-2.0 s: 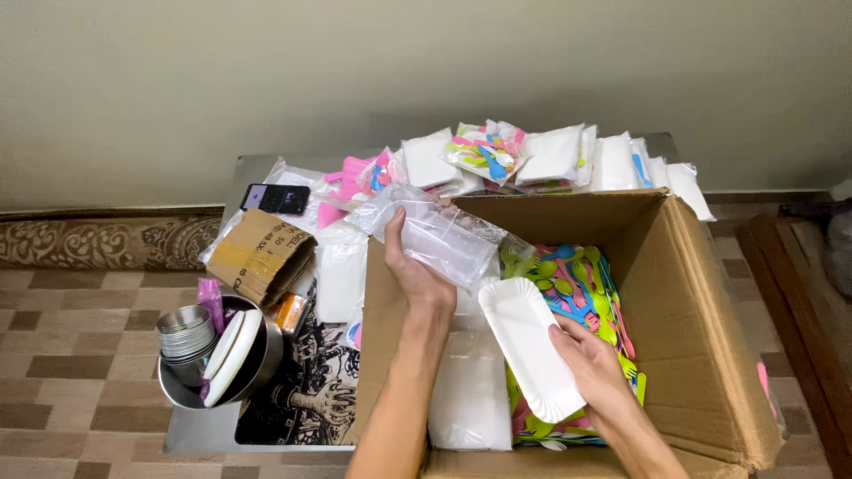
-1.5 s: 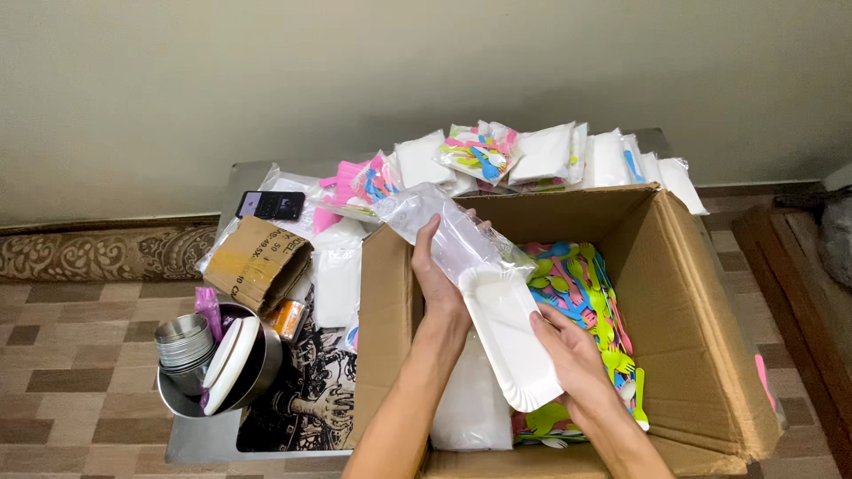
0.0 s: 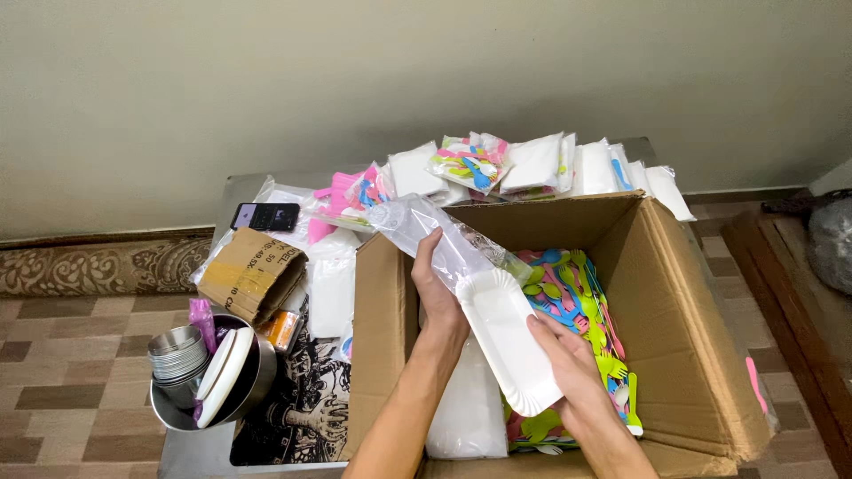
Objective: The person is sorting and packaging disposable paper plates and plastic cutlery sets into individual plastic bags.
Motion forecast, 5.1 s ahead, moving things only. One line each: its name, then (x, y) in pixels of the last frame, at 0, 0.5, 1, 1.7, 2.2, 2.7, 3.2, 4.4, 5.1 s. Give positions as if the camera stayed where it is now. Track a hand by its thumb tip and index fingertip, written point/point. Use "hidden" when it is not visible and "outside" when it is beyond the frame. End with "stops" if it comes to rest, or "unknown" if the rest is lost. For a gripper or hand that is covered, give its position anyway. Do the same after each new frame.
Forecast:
white rectangular paper plates: (513, 342) (514, 349) (515, 344) (518, 335) (531, 328) (560, 386) (570, 391) (463, 282) (457, 290)
clear plastic bag: (442, 242) (451, 242) (457, 239) (465, 231) (486, 237) (522, 303) (545, 356) (467, 293) (457, 289)
left hand: (438, 231)/(460, 233) (446, 230)/(469, 231) (459, 233)/(491, 222) (479, 237)/(516, 232) (505, 252)/(538, 259) (520, 301)/(556, 315) (525, 314)/(561, 319) (457, 280)/(451, 271) (509, 292)/(506, 269)
right hand: (530, 323)/(525, 310) (534, 328)/(526, 317) (537, 323)/(538, 309) (543, 317)/(543, 305) (546, 311)/(569, 280) (572, 358)/(566, 346) (574, 365)/(581, 365) (544, 378)/(556, 374) outside/(827, 366)

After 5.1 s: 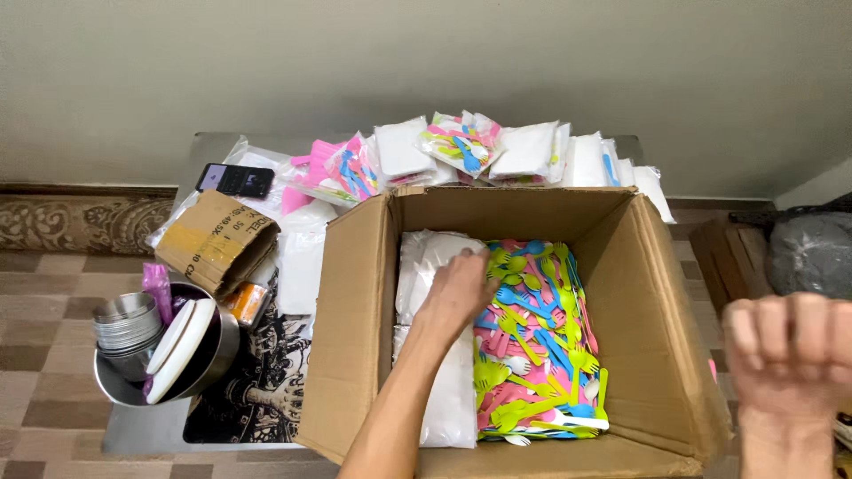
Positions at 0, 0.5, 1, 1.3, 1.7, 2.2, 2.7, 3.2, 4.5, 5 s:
left hand: (491, 283)/(488, 258) (486, 315)/(485, 308) (500, 317)/(493, 320) (522, 351)/(517, 340) (511, 353)/(509, 343) (624, 351)/(606, 290) (544, 333)/(516, 286) (524, 312)/(512, 274) (525, 285)/(525, 285) (493, 277)/(500, 280)
right hand: outside/(812, 384) (729, 243)/(629, 235) (848, 225)/(773, 159) (822, 204)/(782, 218) (518, 286)/(522, 256) (503, 299)/(514, 257) (524, 341)/(550, 290) (536, 322)/(543, 321) (541, 271)/(536, 274) (533, 273)/(525, 268)

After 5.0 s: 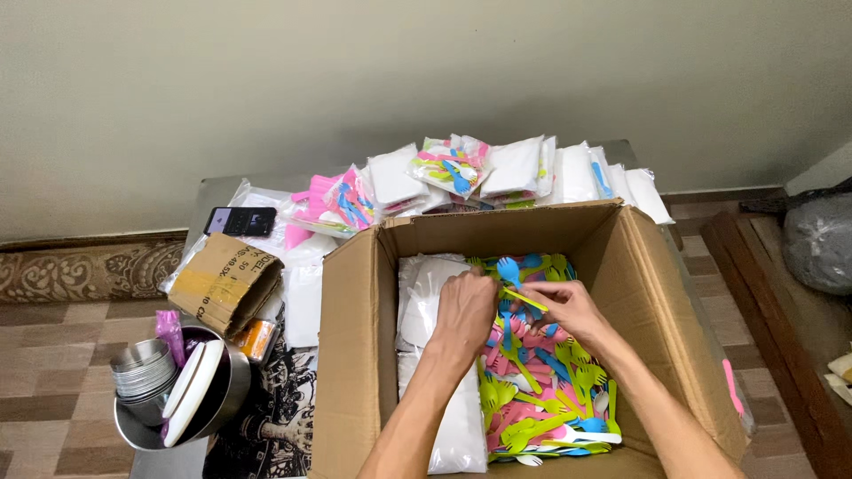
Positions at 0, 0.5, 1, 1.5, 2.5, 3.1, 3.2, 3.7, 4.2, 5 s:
bunch of colorful plastic forks: (516, 283) (516, 285) (525, 277) (516, 279) (512, 285) (501, 278) (499, 278) (497, 281) (498, 282) (508, 286)
left hand: (487, 297)/(495, 299) (501, 295)/(505, 291) (518, 275)/(503, 246) (502, 267)/(502, 254) (529, 283)/(509, 251) (498, 252)/(485, 241) (497, 252)/(482, 240) (494, 256)/(482, 241) (496, 260)/(482, 242) (516, 268)/(502, 245)
right hand: (525, 290)/(518, 285) (521, 293)/(509, 305) (523, 290)/(516, 297) (512, 298)/(507, 309) (516, 300)/(511, 323) (507, 377)/(525, 361) (513, 381)/(525, 360) (540, 339)/(548, 337) (521, 351)/(527, 347) (520, 302)/(516, 307)

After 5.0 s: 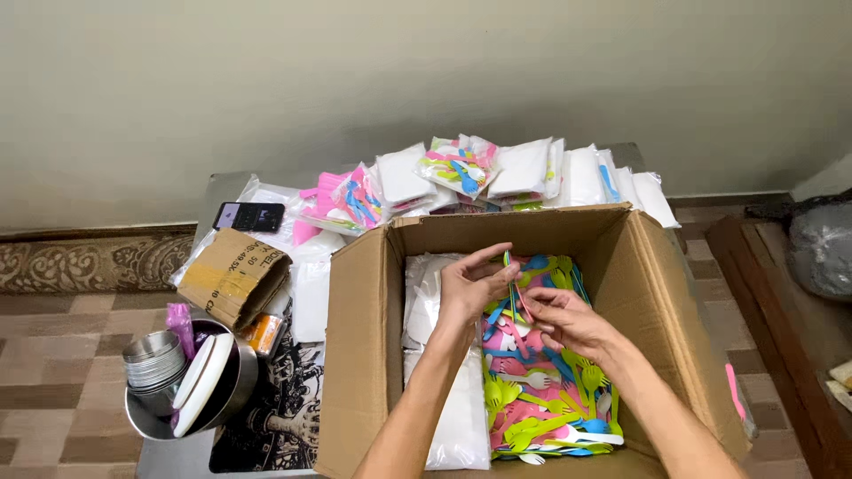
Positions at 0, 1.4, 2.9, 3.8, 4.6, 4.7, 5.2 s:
bunch of colorful plastic forks: (514, 285) (513, 287) (494, 278) (487, 276) (496, 281) (492, 280) (488, 279)
left hand: (523, 267)/(509, 244) (511, 271)/(495, 250) (488, 259)/(476, 244) (480, 256)/(471, 246) (489, 262)/(477, 250) stops
right hand: (525, 301)/(521, 305) (535, 285)/(539, 279) (540, 298)/(538, 291) (510, 338)/(503, 328) (515, 296)/(507, 279) (512, 298)/(503, 281) (549, 317)/(556, 315)

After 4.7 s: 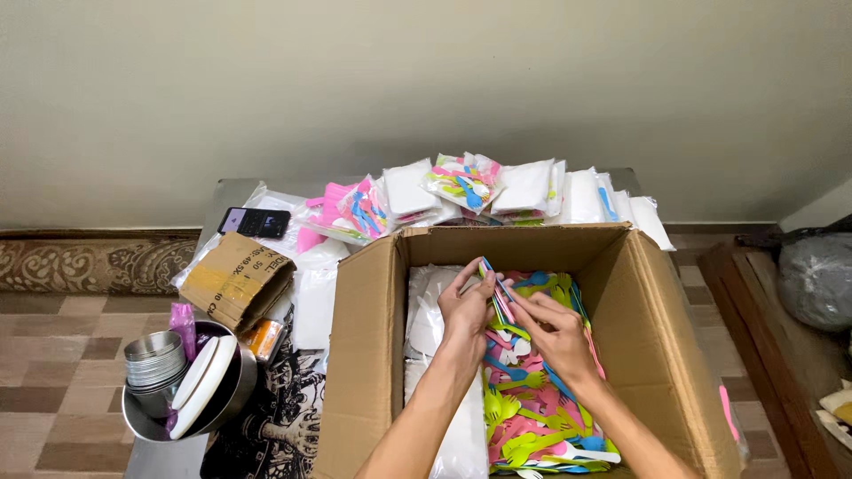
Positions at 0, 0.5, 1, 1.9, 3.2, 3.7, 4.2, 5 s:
bunch of colorful plastic forks: (497, 290) (492, 291) (494, 296) (506, 306) (493, 310) (499, 299) (503, 303) (491, 323)
left hand: (494, 273)/(481, 260) (497, 275)/(487, 260) (499, 279)/(493, 261) (510, 290)/(505, 272) (483, 272)/(483, 277) (500, 284)/(491, 270) (503, 283)/(502, 271) (489, 275)/(494, 273)
right hand: (517, 308)/(508, 291) (549, 332)/(556, 330) (539, 320)/(542, 322) (526, 338)/(530, 339) (525, 313)/(519, 308) (513, 312)/(502, 320) (516, 315)/(511, 333) (538, 318)/(534, 319)

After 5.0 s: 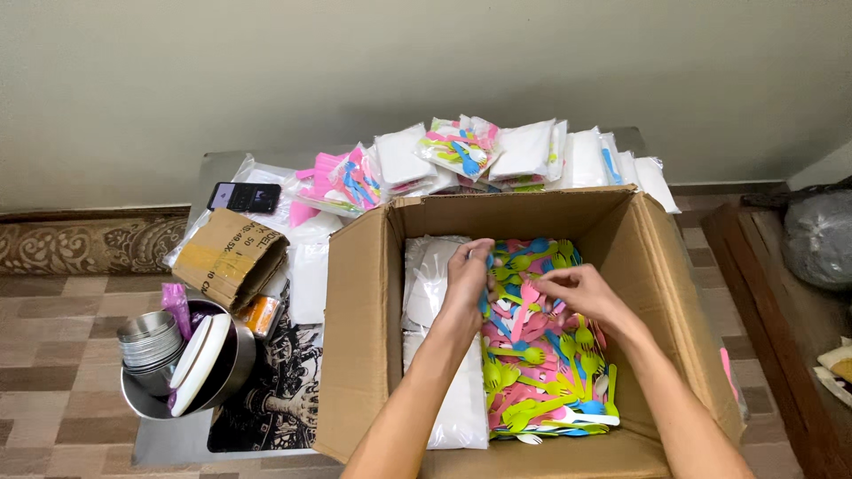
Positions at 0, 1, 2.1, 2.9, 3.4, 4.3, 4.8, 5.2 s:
bunch of colorful plastic forks: (489, 295) (523, 274) (532, 286) (491, 279) (489, 271) (513, 277) stops
left hand: (487, 246)/(491, 244) (539, 272)/(541, 265) (549, 263)/(561, 280) (485, 236)/(503, 246) (497, 248)/(504, 244) (531, 281)/(521, 292) stops

